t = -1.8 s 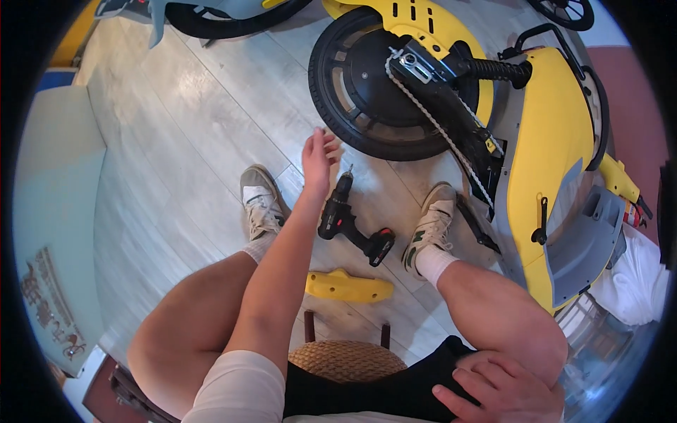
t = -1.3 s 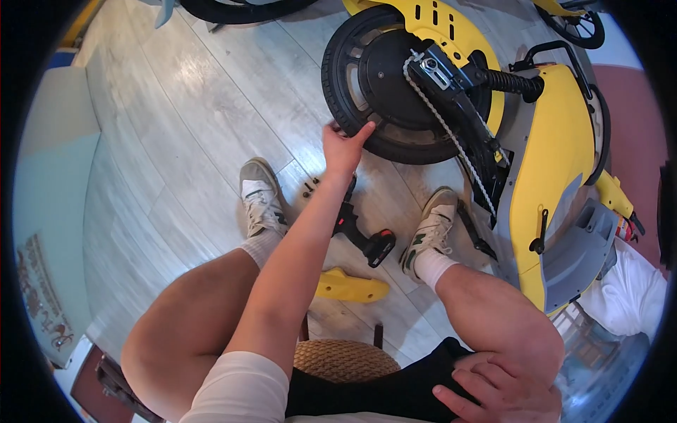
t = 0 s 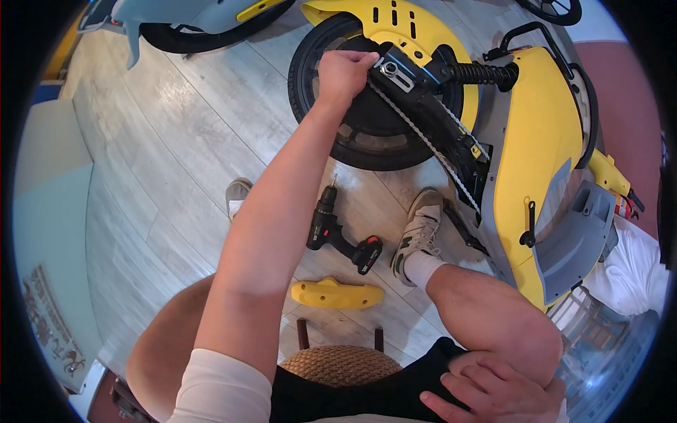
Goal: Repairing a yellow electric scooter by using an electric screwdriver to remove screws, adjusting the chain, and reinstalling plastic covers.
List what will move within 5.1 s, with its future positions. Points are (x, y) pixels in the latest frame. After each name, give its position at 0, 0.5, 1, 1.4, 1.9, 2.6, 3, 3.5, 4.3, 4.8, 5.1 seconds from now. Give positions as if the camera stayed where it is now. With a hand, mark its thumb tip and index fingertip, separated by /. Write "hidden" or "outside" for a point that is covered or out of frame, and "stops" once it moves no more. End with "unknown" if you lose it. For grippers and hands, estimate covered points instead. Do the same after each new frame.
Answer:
left hand: (376, 55)/(367, 56) (379, 56)/(372, 59) (376, 54)/(364, 57) (380, 54)/(369, 57) (377, 53)/(367, 65) (346, 64)/(324, 85) (222, 151)/(208, 161) (235, 247)/(221, 226) (225, 234)/(211, 236) (224, 239)/(210, 241) (228, 248)/(212, 247)
right hand: outside/(436, 398) outside/(434, 397) (466, 420)/(439, 396) (468, 418)/(438, 396) (466, 417)/(444, 393) outside/(440, 404) (433, 396)/(424, 364) (429, 314)/(450, 316) (446, 305)/(454, 290) (449, 306)/(455, 289) (451, 314)/(457, 297)

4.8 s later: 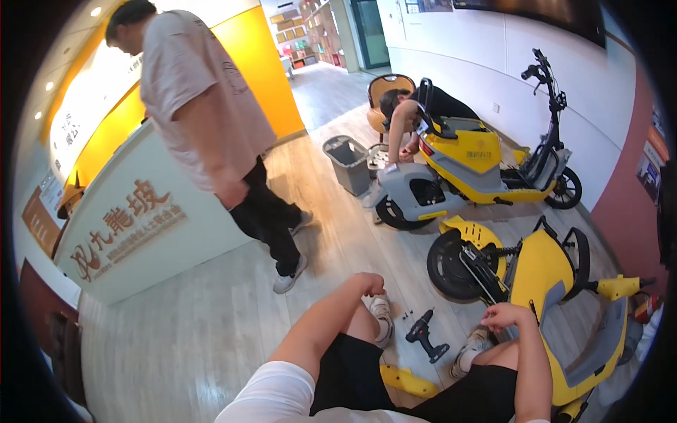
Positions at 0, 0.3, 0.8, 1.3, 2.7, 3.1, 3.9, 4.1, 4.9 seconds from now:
left hand: (385, 295)/(372, 296) (387, 296)/(374, 297) (393, 299)/(386, 295) (445, 336)/(441, 328) (443, 319)/(445, 316) (442, 320)/(444, 316) (445, 327)/(445, 325) stops
right hand: (482, 325)/(486, 326) (483, 327)/(487, 327) (480, 326)/(484, 327) (480, 326)/(482, 319) (459, 248)/(460, 250) (458, 249)/(458, 251) (461, 251)/(462, 254) stops

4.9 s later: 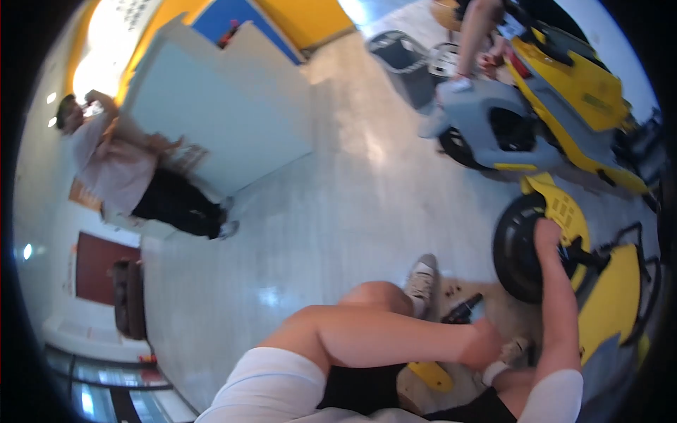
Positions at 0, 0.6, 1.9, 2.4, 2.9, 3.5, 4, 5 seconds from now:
black cordless drill: (463, 312) (463, 312) (463, 312) (463, 312) (463, 312) (463, 312) (455, 321) (541, 277)
left hand: (473, 363)/(474, 356) (475, 362)/(479, 354) (464, 379)/(474, 366) (467, 378)/(477, 365) (464, 384)/(474, 371) (455, 386)/(466, 372) (456, 379)/(463, 368) (465, 381)/(471, 375)
right hand: (542, 224)/(542, 228) (542, 224)/(542, 228) (589, 256)/(592, 253) (568, 289)/(574, 285) (564, 296)/(566, 294) (543, 304)/(550, 294) (448, 338)/(458, 330) (527, 277)/(531, 271)

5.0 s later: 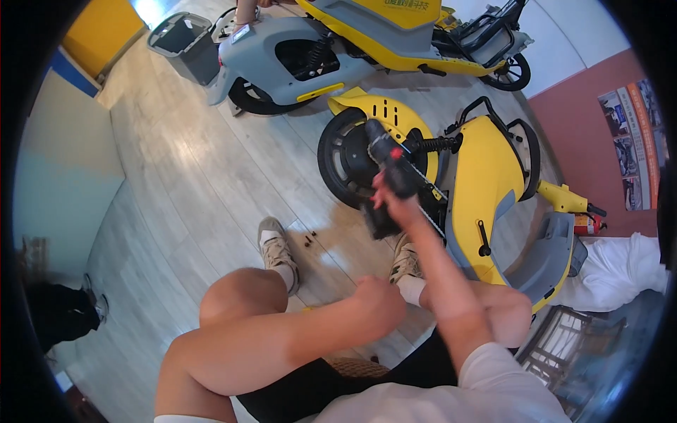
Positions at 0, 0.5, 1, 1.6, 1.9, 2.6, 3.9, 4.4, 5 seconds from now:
black cordless drill: (392, 180) (456, 213) (456, 193) (448, 198) (446, 174) (436, 160) (424, 129) (446, 116) (365, 248)
left hand: (382, 317)/(383, 308) (382, 302)/(380, 290) (371, 301)/(365, 280) (370, 302)/(366, 281) (371, 299)/(366, 277) (357, 290)/(354, 268) (360, 286)/(356, 267) (388, 305)/(382, 291) (322, 238)/(313, 214)
right hand: (377, 187)/(379, 180) (445, 220)/(450, 216) (448, 199)/(447, 194) (444, 204)/(442, 199) (441, 178)/(442, 175) (436, 165)/(433, 160) (426, 144)/(428, 142) (437, 131)/(439, 128) (369, 250)/(369, 240)

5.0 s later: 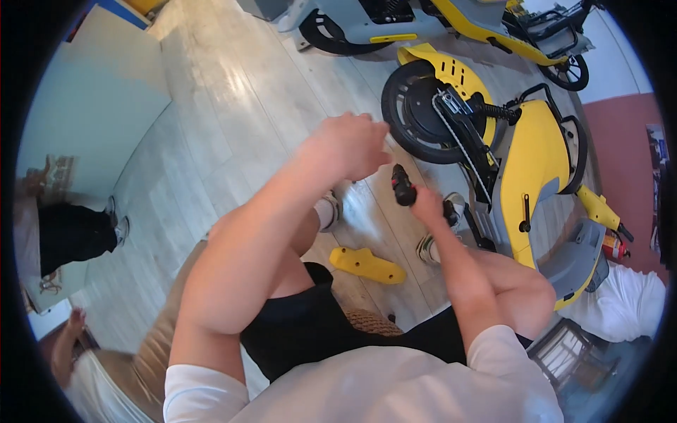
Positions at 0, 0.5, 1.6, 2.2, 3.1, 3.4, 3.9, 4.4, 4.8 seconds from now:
black cordless drill: (413, 194) (392, 213) (395, 219) stops
yellow plastic cover: (367, 265) (367, 265) (375, 259) (399, 208) (506, 176) (493, 149) (394, 332) (490, 319) (457, 146)
left hand: (386, 160)/(378, 138) (355, 178)/(351, 161) (367, 193)/(367, 174) (375, 162)/(367, 143) (380, 225)/(377, 173) (386, 213)/(369, 155) (376, 178)/(318, 111) (378, 162)/(365, 124) (369, 116)/(369, 88)
right hand: (412, 200)/(413, 191) (389, 224)/(399, 208) (355, 268)/(353, 257) (387, 211)/(394, 178) (460, 102)/(483, 68) (431, 96)/(484, 50) (391, 185)/(406, 112) (434, 170)/(447, 111) (507, 90)/(505, 71)

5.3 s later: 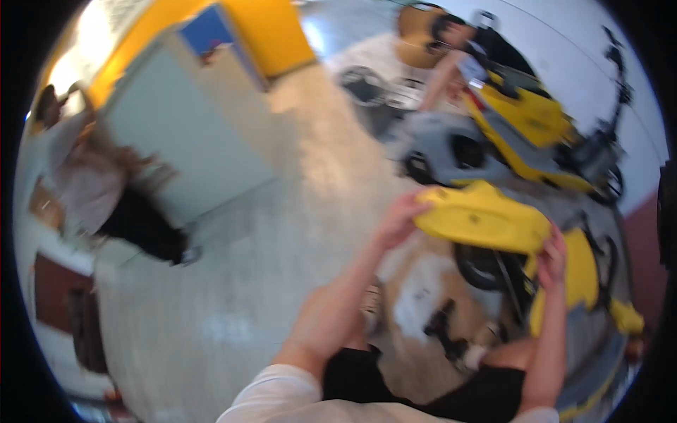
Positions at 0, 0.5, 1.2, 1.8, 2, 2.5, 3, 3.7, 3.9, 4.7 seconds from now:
yellow plastic cover: (481, 219) (490, 210) (436, 231) (451, 246) (469, 264) (458, 271) (453, 328) (407, 344) stops
left hand: (431, 205)/(441, 193) (432, 199)/(440, 182) (368, 168)/(384, 182) (431, 219)/(430, 212) (445, 232)/(444, 224) (422, 243)/(415, 234) (415, 310)/(421, 296) (398, 304)/(399, 290) (402, 302)/(405, 288) (411, 308)/(413, 295)
right hand: (545, 241)/(545, 220) (548, 234)/(549, 214) (479, 258)/(488, 242) (460, 284)/(490, 232) (459, 285)/(485, 239) (472, 298)/(487, 254) (456, 344)/(457, 311) (410, 359)/(412, 335) (407, 358)/(411, 338) (409, 351)/(414, 341)

